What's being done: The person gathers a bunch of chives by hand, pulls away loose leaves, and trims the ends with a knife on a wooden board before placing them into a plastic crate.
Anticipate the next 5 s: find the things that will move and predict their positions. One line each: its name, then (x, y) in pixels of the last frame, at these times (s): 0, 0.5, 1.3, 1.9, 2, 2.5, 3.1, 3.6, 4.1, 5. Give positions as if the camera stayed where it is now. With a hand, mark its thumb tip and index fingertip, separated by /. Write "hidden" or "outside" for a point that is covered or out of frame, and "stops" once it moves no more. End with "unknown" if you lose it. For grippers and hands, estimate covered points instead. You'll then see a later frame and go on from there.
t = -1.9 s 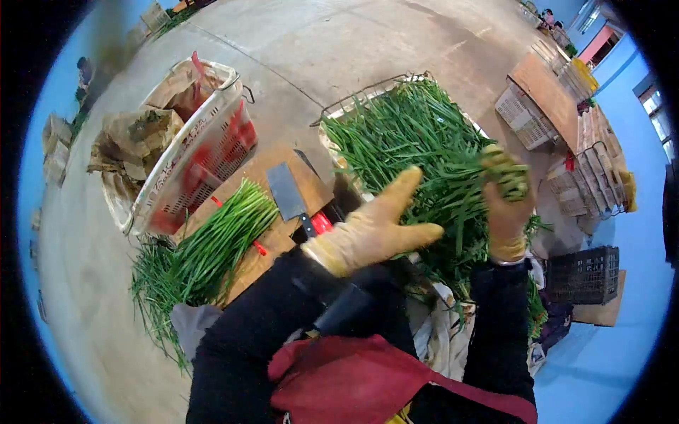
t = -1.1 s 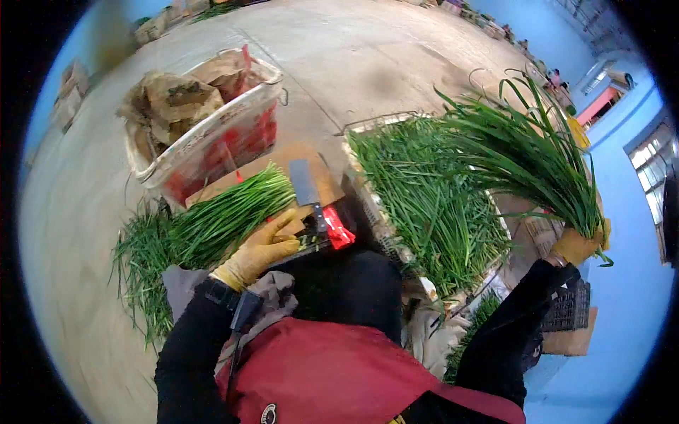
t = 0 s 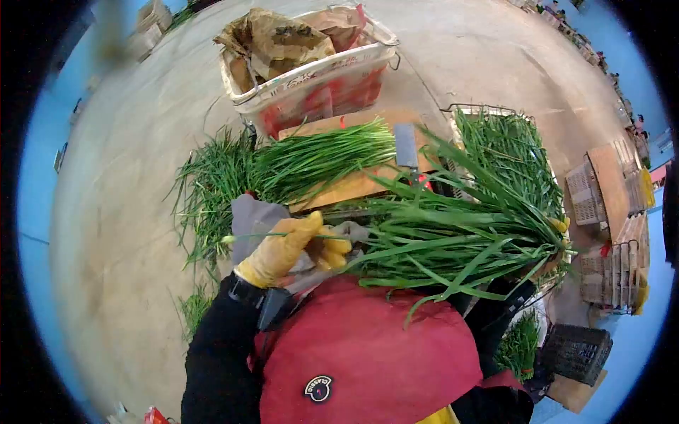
bunch of green chives: (477, 228) (431, 233) (427, 234) (423, 225) (429, 221) (424, 220) (436, 227) (447, 227) (433, 224) (423, 222)
thin chive stem with bud: (278, 234) (171, 293) hidden hidden hidden hidden hidden hidden hidden hidden
single chive stalk: hidden hidden hidden (241, 271) (221, 264) hidden hidden hidden hidden hidden
left hand: (316, 215)/(340, 242) (167, 273)/(199, 290) (295, 277)/(292, 272) (192, 277)/(190, 265) (180, 283)/(172, 269) (184, 313)/(164, 298) (283, 228)/(288, 216) (381, 271)/(371, 257) (369, 251)/(361, 248) (376, 244)/(381, 242)
right hand: (554, 242)/(554, 213) (536, 225)/(531, 198) (540, 221)/(530, 194) (534, 205)/(522, 181) (532, 200)/(520, 178) (533, 198)/(523, 176) (542, 215)/(537, 186) (543, 217)/(537, 188) (535, 215)/(531, 186) (525, 210)/(522, 179)

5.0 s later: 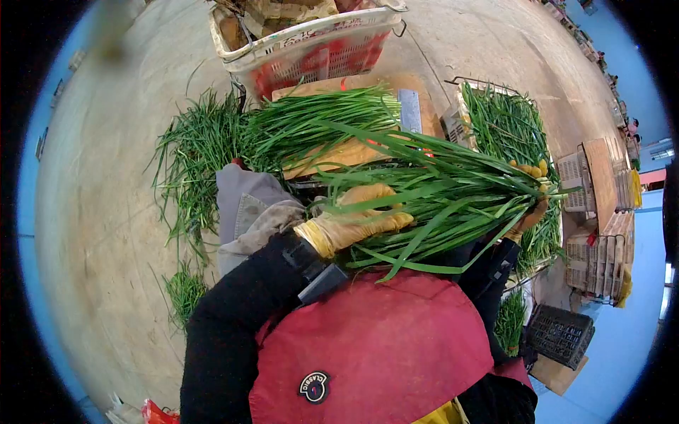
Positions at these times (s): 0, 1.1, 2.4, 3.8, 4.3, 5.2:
bunch of green chives: (446, 196) (444, 193) (395, 154) (448, 204) (385, 187) (236, 232)
left hand: (402, 217)/(404, 215) (384, 220)/(396, 211) (298, 157)/(437, 117) (430, 215)/(420, 191) (397, 201)/(411, 182) (150, 245)/(160, 240)
right hand: (541, 193)/(539, 163) (543, 193)/(537, 166) (519, 334)/(558, 258) (431, 201)/(430, 199) (470, 181)/(464, 170) (362, 200)/(358, 202)

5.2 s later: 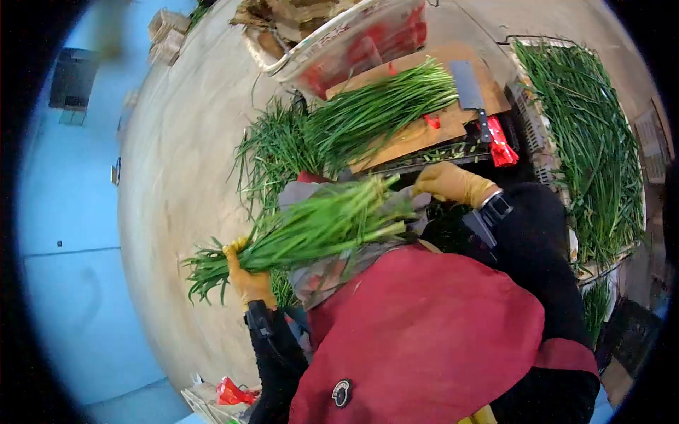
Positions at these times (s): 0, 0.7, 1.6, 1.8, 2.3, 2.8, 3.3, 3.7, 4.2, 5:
bunch of green chives: (302, 231) (286, 229) (220, 232) (251, 273) (260, 291) (268, 213) (292, 236) (293, 233) (292, 235) (288, 240)
left hand: (224, 250)/(233, 245) (174, 228)/(187, 214) (148, 238)/(170, 189) (180, 316)/(205, 237) (132, 347)/(158, 291) (152, 192)/(177, 177) (224, 249)/(237, 240) (227, 253)/(241, 241) (221, 254)/(233, 240) (207, 254)/(220, 240)
right hand: (421, 191)/(418, 192) (427, 190)/(389, 179) (438, 213)/(426, 201) (377, 253)/(351, 227) (440, 163)/(405, 152) (385, 196)/(363, 211) (444, 190)/(440, 200) (354, 221)/(343, 207) (422, 188)/(419, 195) (354, 218)/(346, 196)

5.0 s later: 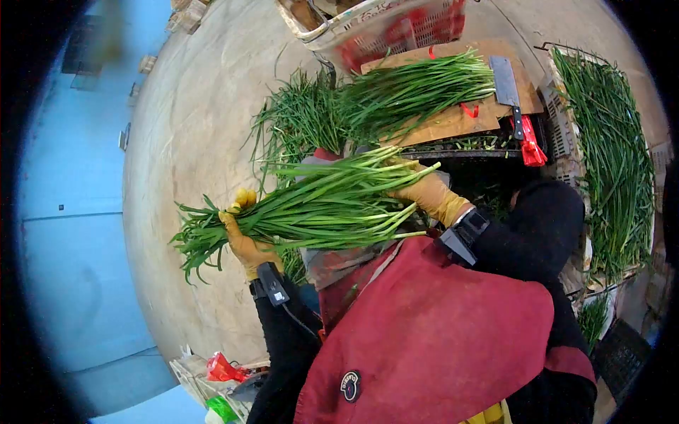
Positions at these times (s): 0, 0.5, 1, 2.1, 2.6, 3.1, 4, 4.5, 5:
bunch of green chives: (313, 210) (311, 207) (308, 208) (310, 200) (310, 200) (303, 201) (310, 207) (304, 202) (299, 201)
single chive stalk: hidden hidden hidden hidden (428, 171) (479, 36) (425, 55) hidden hidden
left hand: (220, 216)/(236, 203) (221, 218)/(238, 201) (218, 224)/(232, 206) (225, 224)/(240, 208) (225, 226)/(240, 212) (217, 231)/(232, 218) (223, 227)/(234, 214) (229, 228)/(241, 216) (227, 228)/(240, 216)
right hand: (388, 194)/(381, 170) (418, 185)/(419, 176) (466, 203)/(469, 201) (402, 205)/(403, 201) (467, 174)/(464, 189) (554, 87)/(532, 89) (503, 53)/(495, 52) (401, 194)/(390, 174) (398, 176)/(394, 175)

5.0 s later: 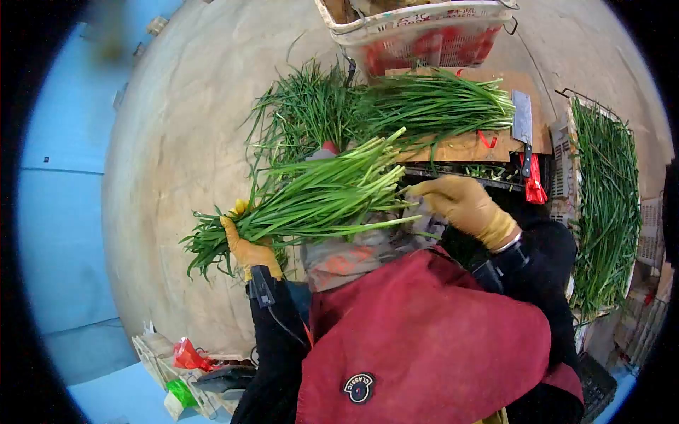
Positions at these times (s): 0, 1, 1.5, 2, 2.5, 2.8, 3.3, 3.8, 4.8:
bunch of green chives: (306, 201) (313, 202) (314, 205) (321, 205) (324, 207) (323, 206) (325, 208) (331, 211) (333, 214)
left hand: (222, 219)/(238, 207) (228, 220)/(242, 205) (223, 218)/(236, 213) (223, 213)/(237, 207) (230, 211)/(245, 206) (230, 217)/(244, 210) (232, 218)/(246, 215) (234, 218)/(247, 219) (240, 217)/(254, 214)
right hand: (427, 200)/(421, 196) (451, 214)/(455, 210) (437, 196)/(430, 199) (401, 211)/(386, 191) (424, 203)/(417, 193) (446, 205)/(440, 207) (419, 219)/(411, 207) (401, 213)/(391, 202) (438, 204)/(435, 213)

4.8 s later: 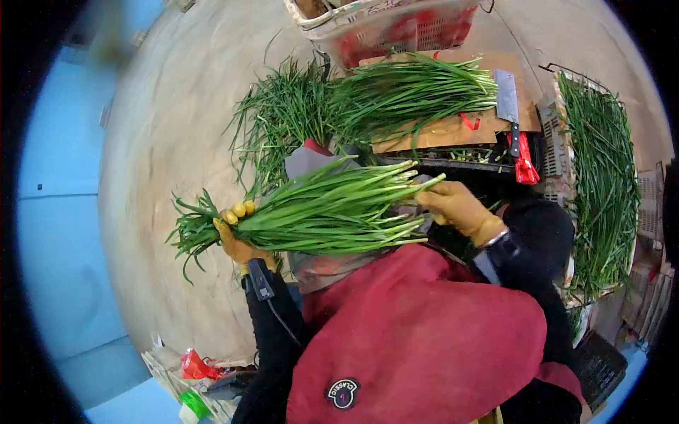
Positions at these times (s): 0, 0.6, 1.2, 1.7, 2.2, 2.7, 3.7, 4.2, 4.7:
bunch of green chives: (310, 214) (304, 221) (296, 232) (286, 235) (284, 236) (283, 237) (283, 235) (282, 233) (283, 229)
left hand: (217, 226)/(231, 222) (208, 242)/(218, 238) (184, 249)/(202, 253) (186, 270)/(206, 267) (181, 271)/(198, 267) (183, 267)/(200, 266) (184, 269)/(202, 267) (189, 270)/(201, 263) (189, 264)/(203, 259)
right hand: (418, 194)/(416, 204) (443, 183)/(429, 180) (438, 226)/(442, 224) (365, 216)/(371, 205) (422, 202)/(401, 186) (386, 199)/(382, 182) (404, 210)/(406, 206) (391, 199)/(392, 199) (388, 201)/(391, 197)

